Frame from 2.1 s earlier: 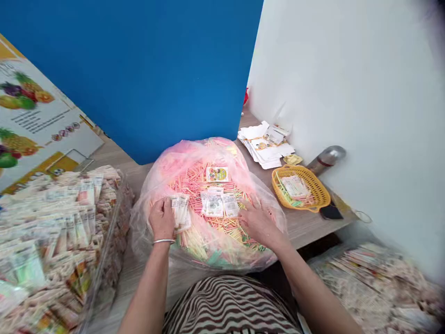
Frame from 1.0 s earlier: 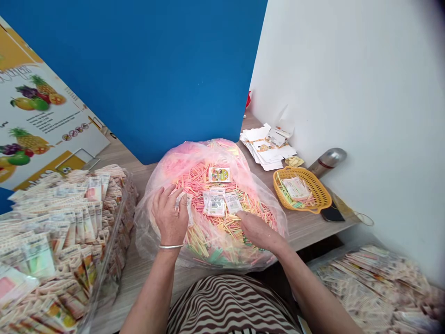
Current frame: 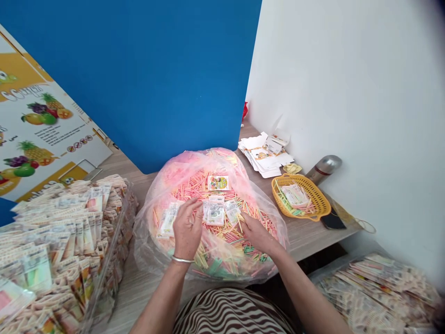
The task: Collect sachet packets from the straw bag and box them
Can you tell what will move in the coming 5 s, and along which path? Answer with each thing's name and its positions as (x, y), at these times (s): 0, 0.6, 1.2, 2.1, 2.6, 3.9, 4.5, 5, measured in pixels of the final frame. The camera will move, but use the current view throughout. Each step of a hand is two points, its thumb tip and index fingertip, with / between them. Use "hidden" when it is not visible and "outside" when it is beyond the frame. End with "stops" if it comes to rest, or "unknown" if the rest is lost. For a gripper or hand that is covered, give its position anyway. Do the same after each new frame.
clear printed sachet: hidden (214, 210) (212, 210) (222, 222) (216, 237) (220, 231) (210, 222) (207, 222)
bunch of yellow straws: (240, 223) (245, 217) (256, 207) (254, 206) (241, 224) (225, 225) (213, 220) (211, 223)
left hand: (201, 209)/(203, 204) (226, 206)/(234, 208) (228, 203)/(227, 203) (229, 223)/(219, 228) (221, 235)/(213, 243) (217, 230)/(227, 232) (201, 225)/(209, 214) (210, 226)/(209, 226)
right hand: (241, 222)/(239, 227) (238, 209)/(235, 221) (250, 200)/(244, 204) (252, 188)/(235, 195) (229, 223)/(220, 232) (226, 210)/(211, 214) (218, 222)/(215, 221) (208, 222)/(205, 210)

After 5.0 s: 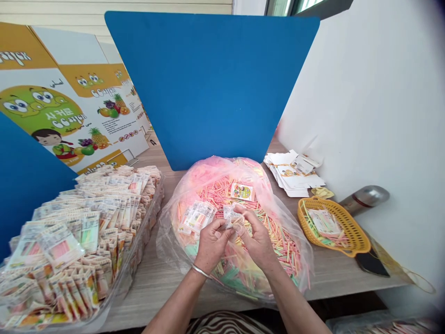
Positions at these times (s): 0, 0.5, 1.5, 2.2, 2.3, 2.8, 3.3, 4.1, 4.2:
clear printed sachet: (233, 224) (234, 223) (203, 218) (194, 215) stops
bunch of yellow straws: (235, 225) (234, 225) (202, 221) (193, 217) stops
bunch of pink straws: hidden hidden (212, 182) (225, 201) (228, 203) (236, 213) (245, 211) (226, 192) (224, 193)
left hand: (236, 228)/(234, 229) (232, 223)/(234, 231) (201, 214)/(201, 204) (220, 200)/(220, 197) (226, 201)/(226, 201) (227, 210)/(229, 211) (228, 204)/(237, 205) (238, 228)/(243, 230) (238, 228)/(242, 231)
right hand: (236, 223)/(234, 211) (237, 213)/(228, 213) (207, 188)/(206, 184) (225, 195)/(223, 200) (228, 196)/(226, 200) (231, 211)/(229, 220) (238, 208)/(240, 221) (223, 194)/(224, 196) (222, 197)/(222, 196)

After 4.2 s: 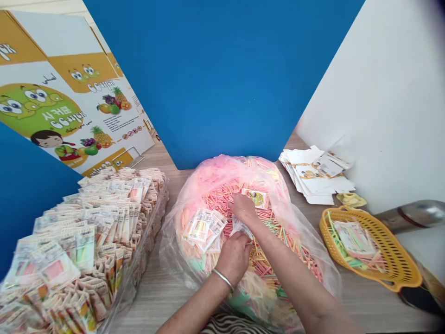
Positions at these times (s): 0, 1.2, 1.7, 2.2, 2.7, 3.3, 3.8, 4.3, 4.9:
clear printed sachet: (241, 229) (253, 232) (253, 229) (256, 229) (251, 230) (204, 225) (194, 226) (205, 226) (205, 228)
bunch of pink straws: (234, 199) (278, 229) (286, 220) (275, 225) (253, 235) (203, 225) (193, 229) hidden hidden
bunch of pink straws: hidden hidden hidden hidden hidden hidden hidden (216, 192) (236, 196)
left hand: (249, 245)/(254, 247) (250, 227)/(254, 230) (256, 231)/(248, 242) (263, 239)/(255, 242) (251, 230)/(252, 241) (199, 218)/(206, 216) (186, 218)/(193, 221) (200, 222)/(205, 219) (206, 222)/(204, 208)
right hand: (231, 203)/(231, 202) (266, 224)/(270, 235) (291, 200)/(274, 201) (281, 203)/(263, 207) (260, 211)/(243, 215) (217, 187)/(210, 189) (218, 197)/(215, 198) (215, 195)/(214, 196) (228, 195)/(231, 201)

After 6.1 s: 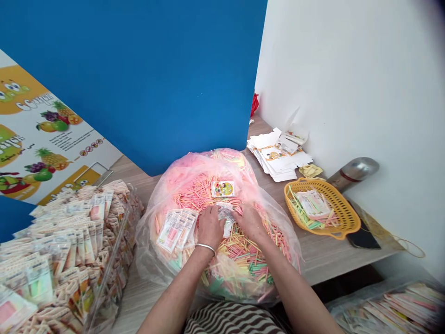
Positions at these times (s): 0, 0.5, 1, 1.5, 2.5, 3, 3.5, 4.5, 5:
clear printed sachet: (225, 218) (228, 220) (231, 217) (231, 219) (178, 228) (182, 228) (170, 230) stops
bunch of pink straws: (246, 210) (245, 213) (246, 216) (242, 210) (177, 230) (173, 231) stops
bunch of pink straws: hidden hidden hidden hidden hidden hidden (206, 205) (234, 213) (233, 206)
left hand: (223, 219)/(221, 209) (231, 217)/(226, 219) (234, 220)/(231, 223) (237, 222)/(229, 227) (169, 218)/(175, 217) (174, 219)/(176, 213) (184, 208)/(197, 204) (230, 215)/(233, 217) (228, 229)/(230, 229)

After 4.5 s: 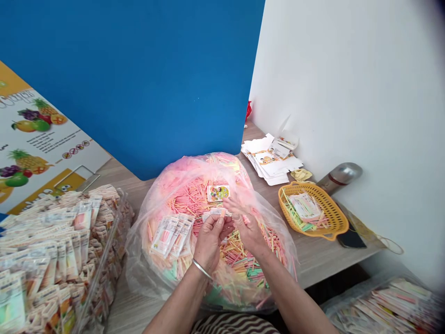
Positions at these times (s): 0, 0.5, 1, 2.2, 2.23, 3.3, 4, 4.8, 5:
clear printed sachet: (216, 217) (217, 223) (222, 224) (189, 227) (177, 230) (164, 233) stops
bunch of pink straws: (232, 218) (230, 211) (239, 211) (192, 228) (182, 231) hidden (165, 237) stops
bunch of pink straws: hidden hidden hidden hidden hidden (192, 196) (227, 215) (241, 208) (228, 211)
left hand: (228, 220)/(231, 223) (225, 235)/(228, 235) (227, 224)/(221, 232) (184, 221)/(194, 224) (175, 222)/(184, 224) (169, 217)/(173, 206) (209, 210)/(224, 211) (203, 213)/(205, 214) (206, 216)/(205, 214)
right hand: (234, 211)/(222, 208) (227, 211)/(230, 213) (236, 200)/(234, 212) (206, 203)/(203, 201) (202, 204)/(199, 203) (191, 201)/(192, 206) (218, 213)/(216, 219) (234, 203)/(228, 207) (226, 210)/(227, 209)

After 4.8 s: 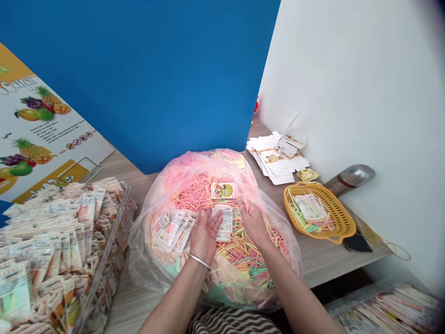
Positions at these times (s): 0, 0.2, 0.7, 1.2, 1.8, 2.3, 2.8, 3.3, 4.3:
clear printed sachet: (223, 223) (222, 223) (229, 219) (236, 219) (235, 220) (235, 220) (232, 217) (231, 216) (176, 229)
bunch of pink straws: (245, 207) (232, 208) (247, 213) (251, 216) (242, 213) (237, 218) (233, 214) (231, 216) hidden
left hand: (207, 210)/(209, 211) (210, 213)/(209, 211) (231, 217)/(225, 211) (239, 222)/(234, 226) (241, 224)/(231, 228) (241, 222)/(234, 229) (235, 216)/(233, 222) (229, 215)/(234, 207) (170, 215)/(176, 213)
right hand: (238, 202)/(232, 205) (229, 208)/(231, 206) (240, 214)/(238, 218) (243, 216)/(248, 224) (242, 196)/(230, 204) (234, 203)/(224, 211) (236, 215)/(231, 219) (245, 214)/(236, 203) (187, 193)/(186, 194)

